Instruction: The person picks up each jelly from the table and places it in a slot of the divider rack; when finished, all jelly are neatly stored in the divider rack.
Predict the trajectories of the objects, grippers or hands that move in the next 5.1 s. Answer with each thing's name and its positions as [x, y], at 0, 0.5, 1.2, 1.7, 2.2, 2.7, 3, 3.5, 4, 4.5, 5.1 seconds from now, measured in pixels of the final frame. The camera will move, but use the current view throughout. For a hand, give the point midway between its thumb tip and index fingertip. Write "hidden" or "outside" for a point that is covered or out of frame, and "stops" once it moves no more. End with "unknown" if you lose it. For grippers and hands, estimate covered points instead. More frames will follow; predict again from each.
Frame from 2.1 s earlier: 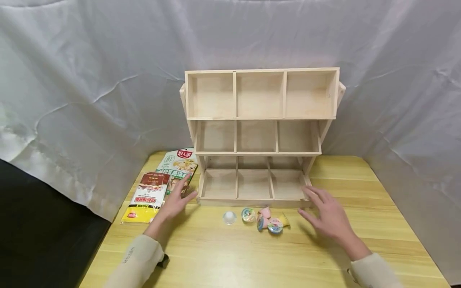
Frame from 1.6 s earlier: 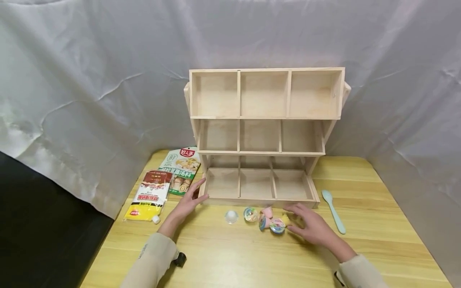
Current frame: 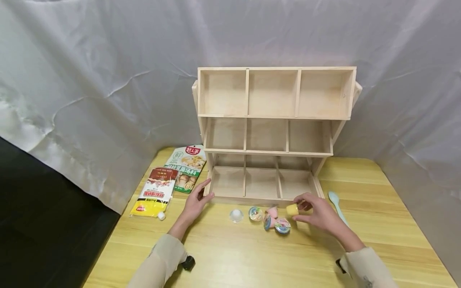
yellow jelly cup: [292, 210] [270, 192] [230, 175] [220, 176] stops
right hand: [294, 211] [271, 194] [230, 176] [219, 176] [221, 179] [222, 180] [222, 181] [220, 182] [225, 179] [244, 189] [253, 213]

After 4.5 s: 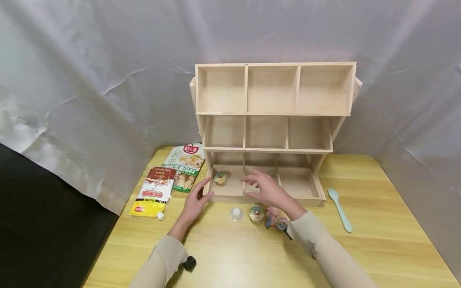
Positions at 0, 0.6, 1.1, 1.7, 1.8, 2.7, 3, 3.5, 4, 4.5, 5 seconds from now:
yellow jelly cup: [257, 214] [256, 213] [256, 214] [258, 213] [258, 212] [250, 189] [244, 184] [239, 181] [236, 183] stops
right hand: [243, 187] [253, 212] [254, 216] [255, 215] [255, 214] [247, 190] [240, 185] [236, 182] [233, 183] stops

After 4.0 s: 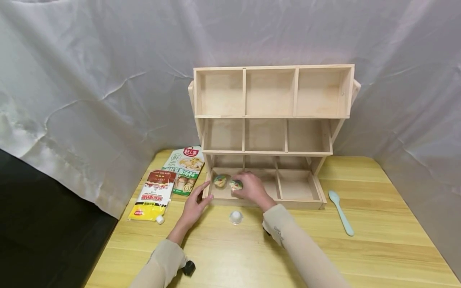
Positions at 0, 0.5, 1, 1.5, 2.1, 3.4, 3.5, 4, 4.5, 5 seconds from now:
right hand: [233, 186] [232, 188] [232, 190] [232, 189] [234, 188] [269, 219] [268, 221] [267, 222] [269, 215] [273, 213]

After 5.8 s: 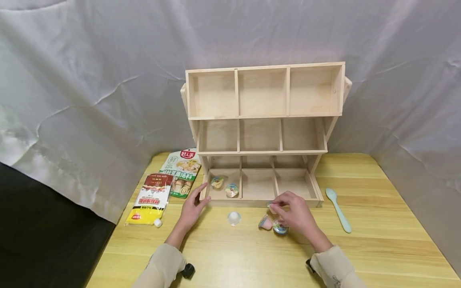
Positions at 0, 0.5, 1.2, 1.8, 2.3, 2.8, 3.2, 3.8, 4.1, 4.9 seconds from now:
pink jelly cup: [274, 209] [274, 202] [270, 191] [261, 185] [258, 186] stops
right hand: [272, 207] [273, 202] [270, 190] [261, 184] [258, 185] [257, 188] [256, 188] [257, 191] [257, 192] [256, 189]

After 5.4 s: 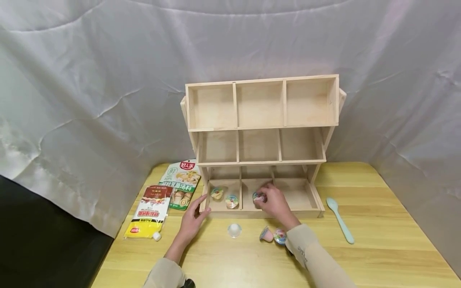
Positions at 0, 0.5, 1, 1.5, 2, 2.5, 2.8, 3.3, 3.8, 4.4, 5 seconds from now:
pink jelly cup: [280, 237] [280, 237] [280, 237] [280, 237] [280, 237] [280, 237] [281, 235] [281, 234] [284, 216] [276, 189] [272, 187]
right hand: [256, 198] [256, 198] [257, 197] [257, 197] [264, 196] [280, 227] [278, 235] [279, 234] [281, 216] [275, 188] [270, 185]

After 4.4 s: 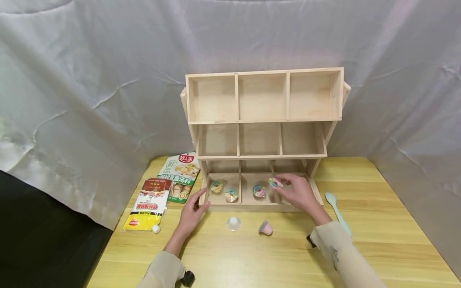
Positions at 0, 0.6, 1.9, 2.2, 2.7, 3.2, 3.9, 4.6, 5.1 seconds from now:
right hand: [276, 183] [270, 180] [265, 183] [265, 184] [265, 185] [265, 185] [265, 185] [261, 190] [255, 204]

